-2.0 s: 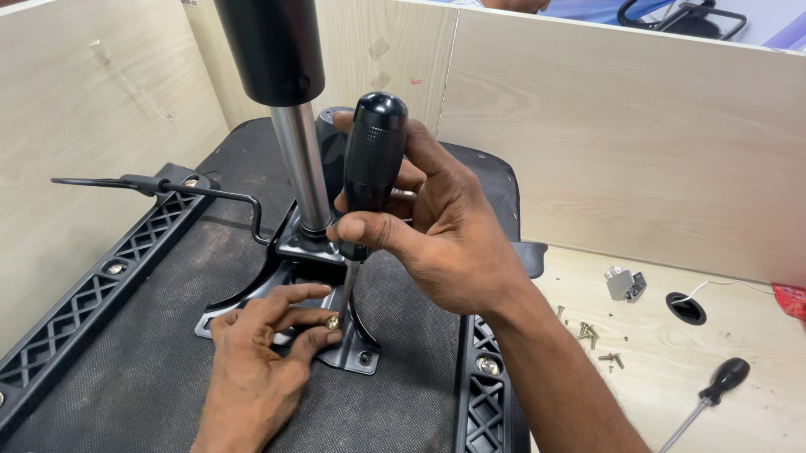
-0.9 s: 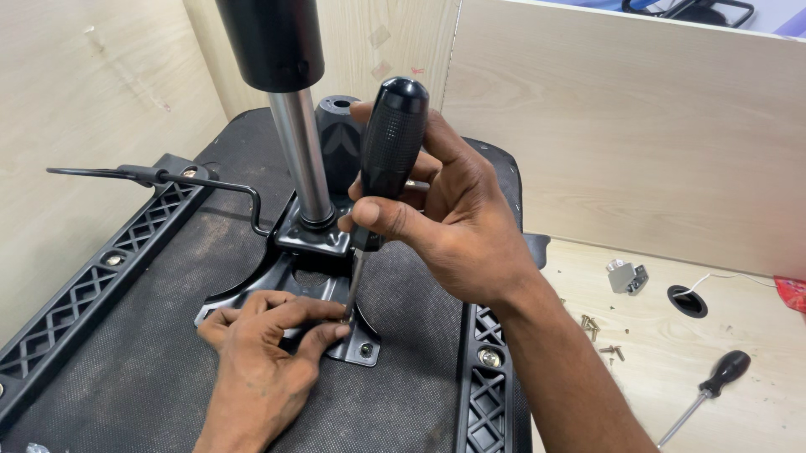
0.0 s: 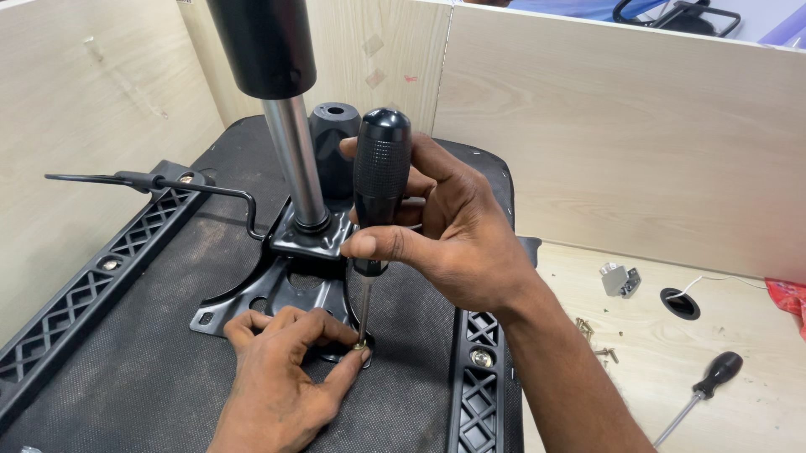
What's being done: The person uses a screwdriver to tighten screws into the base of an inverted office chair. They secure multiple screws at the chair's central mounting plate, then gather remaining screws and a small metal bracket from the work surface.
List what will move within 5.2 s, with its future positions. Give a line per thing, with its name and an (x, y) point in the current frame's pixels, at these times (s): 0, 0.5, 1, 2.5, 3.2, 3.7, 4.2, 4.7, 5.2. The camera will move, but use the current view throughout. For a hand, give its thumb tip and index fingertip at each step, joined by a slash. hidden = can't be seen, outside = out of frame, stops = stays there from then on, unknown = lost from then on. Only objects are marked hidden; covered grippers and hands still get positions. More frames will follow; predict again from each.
large black-handled screwdriver: (375, 220) (372, 226) (371, 228) (362, 233) (362, 233) (346, 233) (359, 231) (359, 235) (357, 240)
left hand: (359, 365)/(349, 348) (362, 362)/(340, 324) (364, 363)/(353, 319) (364, 376)/(347, 367) (379, 371)/(357, 340) (376, 358)/(356, 345) (371, 343)/(357, 343) (374, 342)/(376, 327) (383, 360)/(376, 330)
right hand: (354, 253)/(354, 150) (353, 260)/(356, 152) (346, 260)/(354, 157) (357, 247)/(354, 103) (341, 254)/(367, 128) (353, 245)/(348, 75) (338, 245)/(358, 139) (371, 260)/(364, 128) (325, 274)/(358, 120)

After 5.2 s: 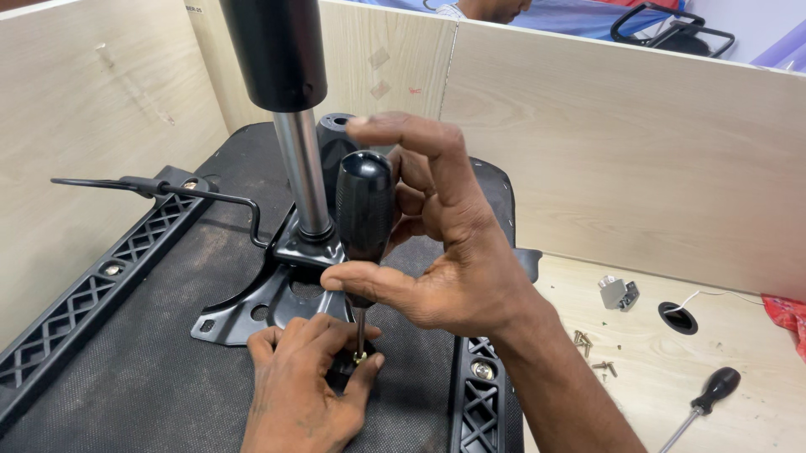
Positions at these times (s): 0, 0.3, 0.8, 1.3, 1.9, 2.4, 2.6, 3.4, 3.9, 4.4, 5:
large black-handled screwdriver: (363, 249) (360, 247) (361, 252) (371, 253) (374, 256) (374, 263) (370, 263) (364, 261) (368, 264) (389, 246) (375, 250)
left hand: (381, 369)/(374, 339) (376, 363)/(362, 337) (382, 356)/(360, 326) (380, 350)/(358, 348) (367, 347)/(380, 345) (378, 369)/(360, 344) (378, 358)/(359, 343) (367, 359)/(374, 343) (386, 351)/(363, 333) (378, 350)/(373, 335) (380, 357)/(363, 317)
right hand: (331, 282)/(367, 134) (373, 276)/(348, 141) (392, 273)/(360, 142) (342, 270)/(376, 160) (397, 280)/(347, 161) (330, 305)/(348, 190) (332, 297)/(349, 191) (390, 281)/(353, 175) (341, 286)/(364, 173) (378, 260)/(368, 156) (379, 268)/(369, 152)

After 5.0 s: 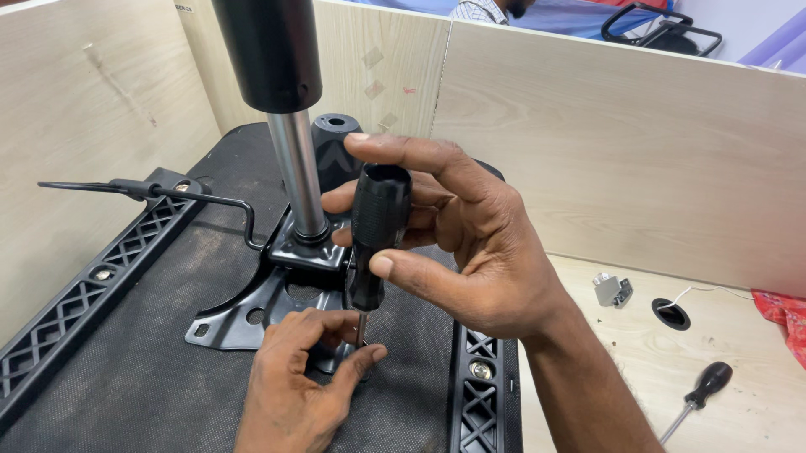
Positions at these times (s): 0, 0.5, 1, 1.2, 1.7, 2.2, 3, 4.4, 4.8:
large black-handled screwdriver: (374, 253) (372, 257) (377, 260) (376, 260) (380, 259) (409, 250) (361, 269) (379, 252) (361, 262)
left hand: (379, 359)/(361, 320) (377, 351)/(364, 339) (386, 361)/(375, 340) (381, 361)/(368, 345) (380, 357)/(374, 341) (377, 356)/(368, 333) (374, 370)/(364, 349) stops
right hand: (378, 271)/(367, 154) (398, 271)/(375, 160) (369, 274)/(391, 164) (365, 281)/(393, 149) (398, 271)/(389, 163) (372, 253)/(400, 152) (350, 302)/(342, 183) (405, 271)/(383, 165) (382, 276)/(348, 155)

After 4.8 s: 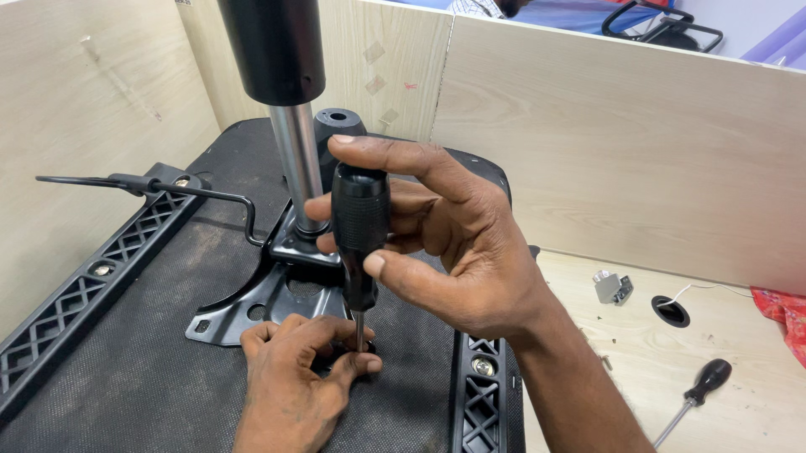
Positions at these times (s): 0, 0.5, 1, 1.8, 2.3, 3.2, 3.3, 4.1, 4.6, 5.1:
large black-handled screwdriver: (360, 254) (360, 246) (352, 241) (355, 240) (353, 225) (367, 243) (384, 240) (392, 238) (359, 237) (360, 236)
left hand: (376, 360)/(369, 348) (373, 358)/(363, 350) (371, 364)/(363, 353) (377, 360)/(365, 351) (374, 344)/(363, 333) (364, 353)/(370, 345) (367, 360)/(365, 351) (369, 359)/(368, 349) stops
right hand: (381, 269)/(347, 147) (372, 263)/(364, 156) (378, 253)/(356, 141) (367, 252)/(350, 133) (357, 224)/(346, 111) (356, 251)/(369, 148) (359, 246)/(394, 155) (367, 245)/(395, 158) (386, 247)/(365, 142) (367, 243)/(353, 148)

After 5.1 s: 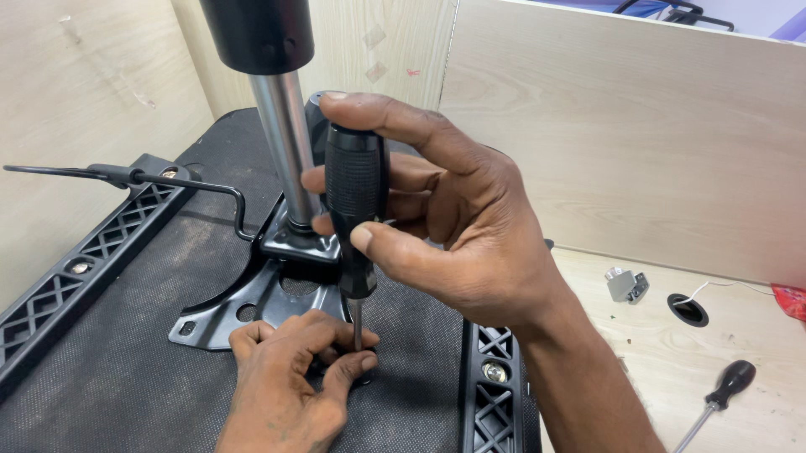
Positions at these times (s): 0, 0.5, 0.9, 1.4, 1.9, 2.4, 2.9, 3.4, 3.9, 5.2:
large black-handled screwdriver: (356, 233) (379, 227) (387, 233) (375, 232) (361, 235) (371, 237) (358, 231) (374, 238) (361, 246) (352, 230)
right hand: (365, 240)/(347, 125) (388, 255)/(383, 113) (353, 238)/(378, 122) (388, 243)/(376, 104) (376, 248)/(357, 123) (339, 248)/(361, 125) (380, 259)/(355, 97) (342, 256)/(373, 118) (343, 260)/(356, 125) (384, 240)/(357, 99)

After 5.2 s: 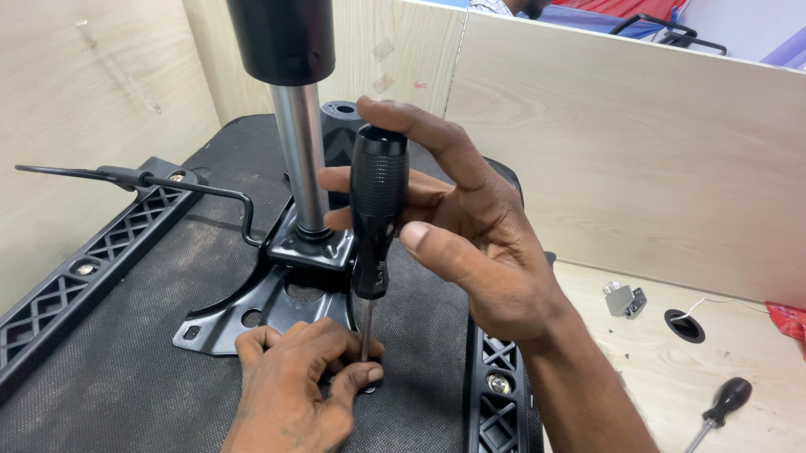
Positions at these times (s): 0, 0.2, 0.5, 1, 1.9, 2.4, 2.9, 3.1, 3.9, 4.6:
large black-handled screwdriver: (374, 237) (383, 244) (397, 237) (388, 247) (393, 247) (403, 245) (404, 244) (393, 241) (390, 244) (386, 246)
right hand: (405, 247)/(384, 111) (394, 247)/(383, 135) (383, 247)/(393, 121) (406, 240)/(393, 139) (433, 236)/(408, 146) (434, 242)/(411, 133) (389, 233)/(420, 140) (408, 232)/(426, 140) (377, 249)/(402, 113) (377, 246)/(396, 131)

